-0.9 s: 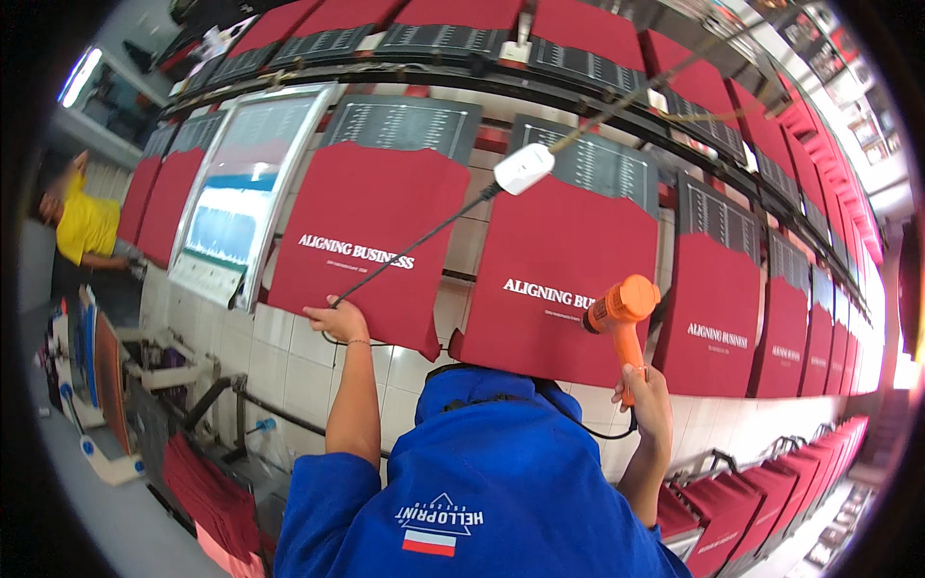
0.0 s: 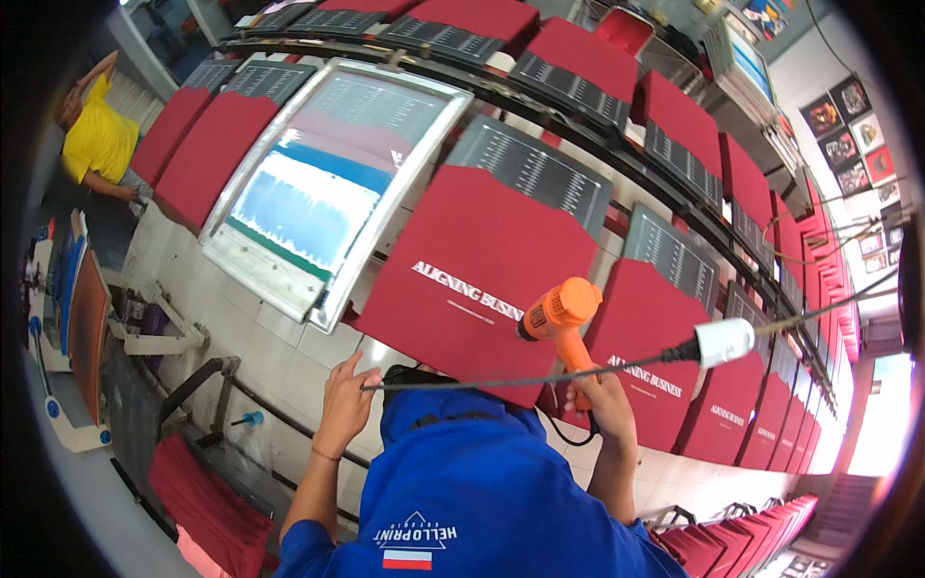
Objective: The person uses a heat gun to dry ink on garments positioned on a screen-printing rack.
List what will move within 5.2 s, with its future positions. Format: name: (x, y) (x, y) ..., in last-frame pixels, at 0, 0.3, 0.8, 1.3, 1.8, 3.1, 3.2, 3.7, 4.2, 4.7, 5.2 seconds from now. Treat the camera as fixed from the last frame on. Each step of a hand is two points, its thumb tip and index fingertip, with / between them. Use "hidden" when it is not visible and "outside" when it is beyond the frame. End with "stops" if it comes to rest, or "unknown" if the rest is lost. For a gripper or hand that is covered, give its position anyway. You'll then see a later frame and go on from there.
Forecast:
orange heat gun: (564, 321) (456, 268) (420, 240) (418, 241) (426, 245) (484, 268) (488, 269) (509, 279) (526, 290) (543, 301) (557, 307)
black power cord with white plug: (578, 374) (566, 385) (572, 419) (575, 429) (570, 431) (563, 433) (563, 430) (563, 437) (564, 427) stops
left hand: (376, 381)/(375, 371) (361, 427)/(359, 424) (352, 479)/(348, 475) (363, 469)/(351, 460) (359, 469)/(347, 459) (361, 470)/(352, 460) stops
right hand: (576, 370)/(571, 380) (476, 313)/(481, 323) (437, 281)/(445, 294) (435, 281)/(441, 293) (443, 286)/(450, 298) (496, 312)/(501, 324) (497, 316)/(502, 328) (513, 330)/(516, 341) (528, 341)/(529, 352) (547, 348)/(546, 358) (557, 354)/(556, 365)

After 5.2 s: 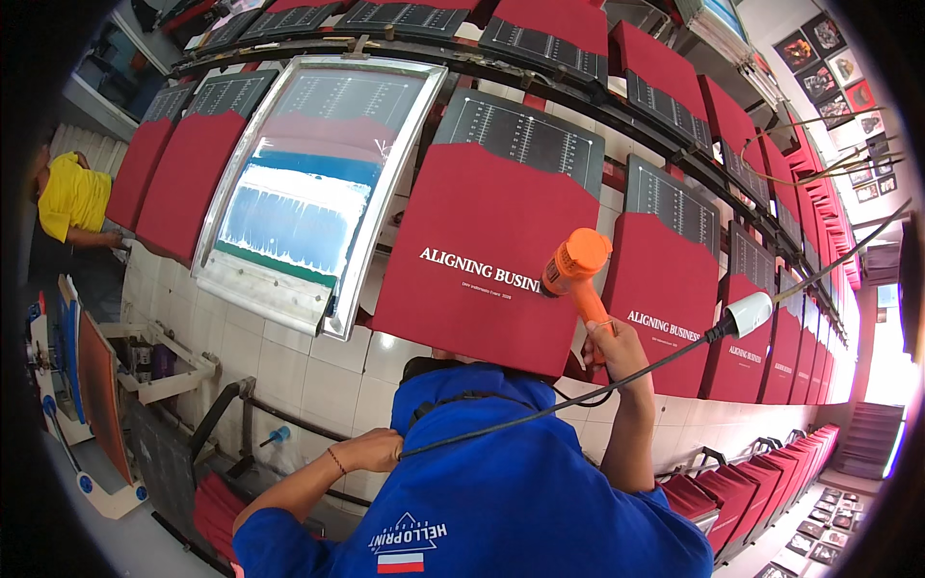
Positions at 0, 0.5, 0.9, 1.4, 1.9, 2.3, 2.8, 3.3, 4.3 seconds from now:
orange heat gun: (580, 275) (590, 276) (595, 279) (593, 283) (551, 286) (509, 278) (485, 269) (540, 291) (690, 430)
black power cord with white plug: (596, 393) (595, 393) (593, 394) (591, 387) (586, 376) (581, 374) (581, 362) (581, 353) (576, 263)
left hand: (403, 467)/(400, 458) (404, 467)/(397, 460) (401, 467)/(400, 458) (402, 461)/(403, 453) (398, 451)/(391, 443) (395, 445)/(387, 437) (388, 452)/(388, 444) (415, 445)/(417, 443) (489, 389)/(482, 378)
right hand: (588, 323)/(587, 333) (597, 327)/(595, 337) (602, 326)/(598, 338) (603, 330)/(599, 342) (562, 340)/(560, 350) (524, 331)/(525, 338) (500, 325)/(499, 333) (541, 347)/(532, 351) (668, 461)/(664, 442)

